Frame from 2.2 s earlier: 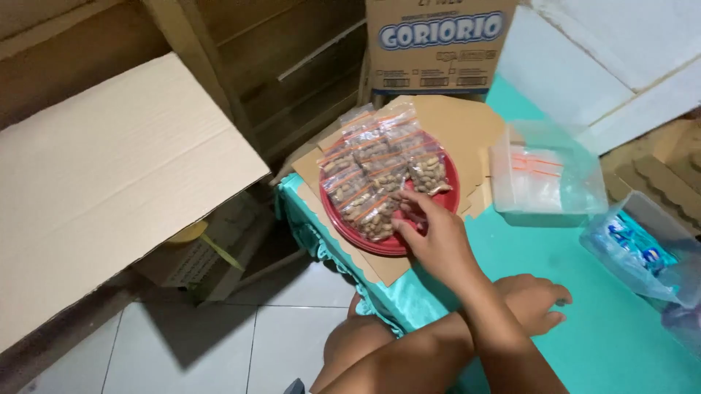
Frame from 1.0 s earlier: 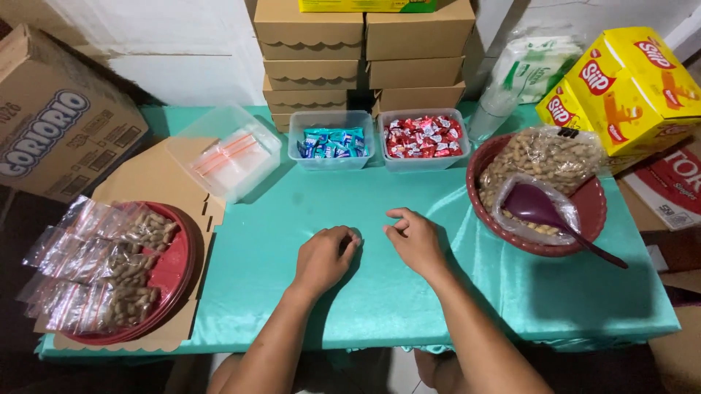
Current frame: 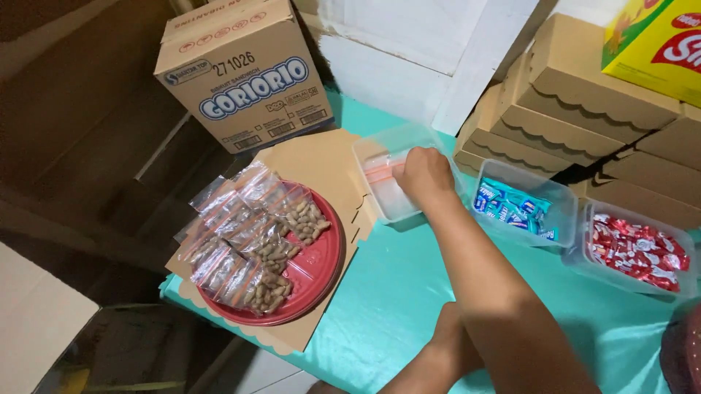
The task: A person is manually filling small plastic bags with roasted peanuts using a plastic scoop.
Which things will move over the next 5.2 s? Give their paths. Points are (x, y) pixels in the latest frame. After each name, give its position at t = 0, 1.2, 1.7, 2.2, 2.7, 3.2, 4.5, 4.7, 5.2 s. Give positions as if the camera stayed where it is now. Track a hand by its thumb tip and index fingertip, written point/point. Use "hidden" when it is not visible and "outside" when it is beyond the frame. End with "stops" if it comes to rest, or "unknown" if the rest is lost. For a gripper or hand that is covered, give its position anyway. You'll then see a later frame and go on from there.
small clear zip bag: hidden (439, 180) (528, 290) (523, 329) (517, 322) (520, 318) (517, 330) stops
left hand: (495, 352)/(485, 356) (499, 320)/(492, 325) (478, 276)/(489, 274) (509, 304)/(516, 301) (509, 299)/(517, 300) (524, 322)/(529, 313) (511, 305)/(520, 315) (514, 311)/(523, 315) (511, 313)/(509, 310)
right hand: (403, 170)/(415, 175) (447, 168)/(432, 153) (586, 310)/(575, 262) (549, 317)/(559, 290) (542, 312)/(550, 295) (532, 315)/(528, 304) (538, 306)/(529, 306) (536, 306)/(526, 305) (531, 307)/(526, 305)

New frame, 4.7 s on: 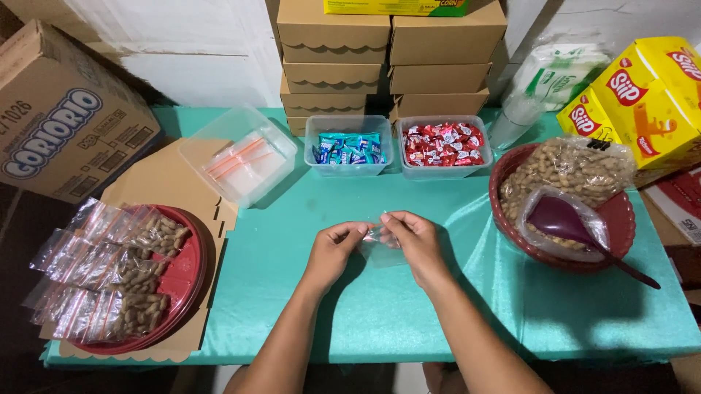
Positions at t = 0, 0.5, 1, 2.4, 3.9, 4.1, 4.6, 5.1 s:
small clear zip bag: (378, 243) (376, 243) (373, 229) (370, 223) (357, 227) (357, 226) (361, 223) (368, 231)
left hand: (365, 228)/(374, 228) (368, 231)/(367, 230) (370, 236)/(369, 233) (367, 234)/(361, 242) (343, 232)/(344, 230) (339, 230)/(341, 228) (340, 225)/(341, 222) (381, 257)/(370, 211)
right hand: (384, 217)/(381, 220) (380, 219)/(380, 220) (381, 228)/(376, 227) (376, 227)/(368, 224) (377, 234)/(377, 215) stops

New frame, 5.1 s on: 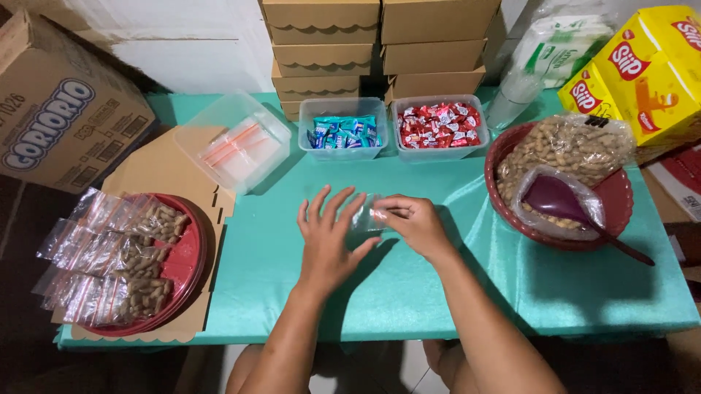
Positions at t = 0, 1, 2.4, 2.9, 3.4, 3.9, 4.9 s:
small clear zip bag: (365, 214) (364, 223) (355, 221) stops
purple plastic scoop: (567, 205) (567, 205) (567, 205) (567, 205) (585, 208) (558, 205) (557, 214)
left hand: (377, 240)/(364, 195) (369, 233)/(365, 209) (366, 225)/(355, 200) (361, 226)/(352, 203) (362, 225)/(352, 204) stops
right hand: (375, 216)/(373, 204) (381, 216)/(366, 212) (452, 188)/(449, 180) (599, 203)/(615, 199) (604, 228)/(608, 217) (581, 227)/(582, 215) (580, 228)/(575, 215)

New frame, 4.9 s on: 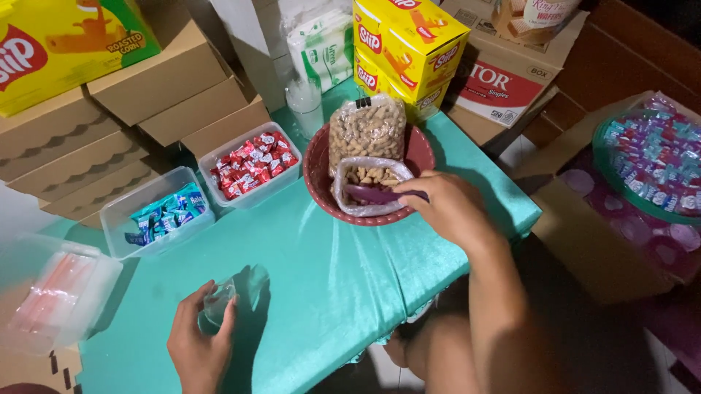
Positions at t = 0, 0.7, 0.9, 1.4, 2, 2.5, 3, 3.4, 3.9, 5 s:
purple plastic scoop: (383, 195) (406, 179) (397, 184) (403, 178) (409, 180) (379, 181) (389, 189) (389, 176) (385, 180) (380, 187)
right hand: (404, 198)/(398, 188) (427, 190)/(423, 184) (417, 194)/(414, 187) (425, 189)/(423, 184) (433, 193)/(430, 189) (401, 191)/(394, 182) (420, 192)/(414, 198) (407, 188)/(411, 174) (404, 188)/(409, 181) (406, 193)/(401, 193)

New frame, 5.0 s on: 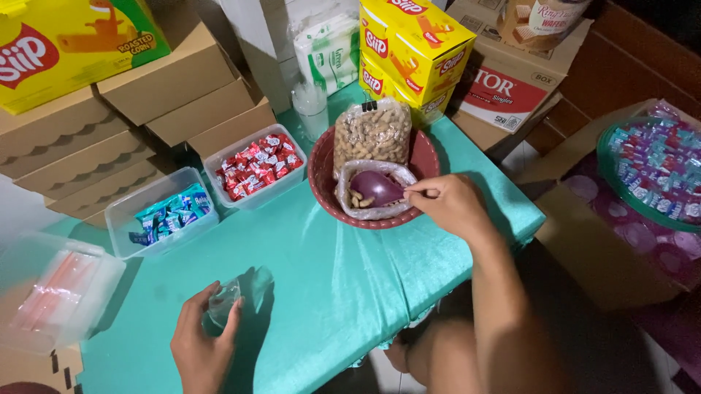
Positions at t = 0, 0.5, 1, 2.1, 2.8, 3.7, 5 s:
small clear zip bag: (225, 304) (225, 303) (224, 303) (223, 304) (206, 303) (207, 306) (213, 302)
purple plastic scoop: (384, 189) (387, 182) (385, 180) (323, 196) (205, 277) (342, 164) (392, 181)
left hand: (237, 303)/(218, 287) (237, 303)/(218, 286) (238, 304)/(218, 286) (243, 302)/(210, 283) (230, 299)/(194, 284) (229, 303)/(198, 286) (228, 300)/(202, 286)
right hand: (410, 196)/(405, 196) (412, 189)/(411, 189) (407, 189)/(412, 182) (354, 205)/(351, 195) (236, 276)/(230, 275) (367, 181)/(369, 170) (414, 193)/(414, 179)

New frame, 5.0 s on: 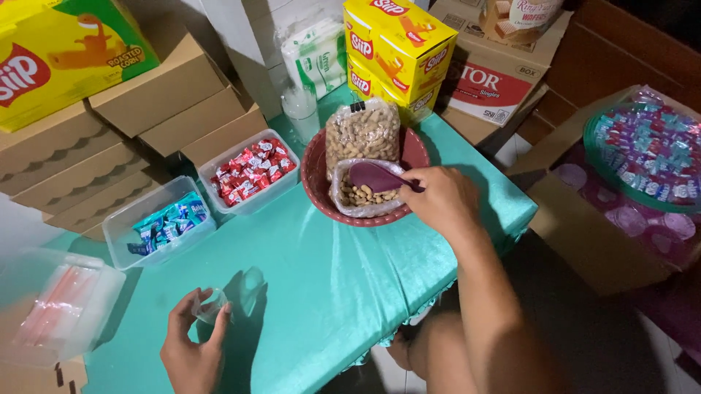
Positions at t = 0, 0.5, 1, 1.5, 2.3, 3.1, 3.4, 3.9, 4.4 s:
purple plastic scoop: (382, 178) (378, 179) (382, 179) (386, 178) (383, 184) (377, 181) (350, 182) (229, 256) (203, 284)
right hand: (403, 189)/(404, 175) (397, 188)/(398, 176) (403, 188)/(402, 175) (406, 184)/(407, 178) (403, 189)/(403, 187) (401, 184)/(403, 193) (370, 186)/(377, 188) (254, 253)/(252, 247) (229, 282)/(221, 272)

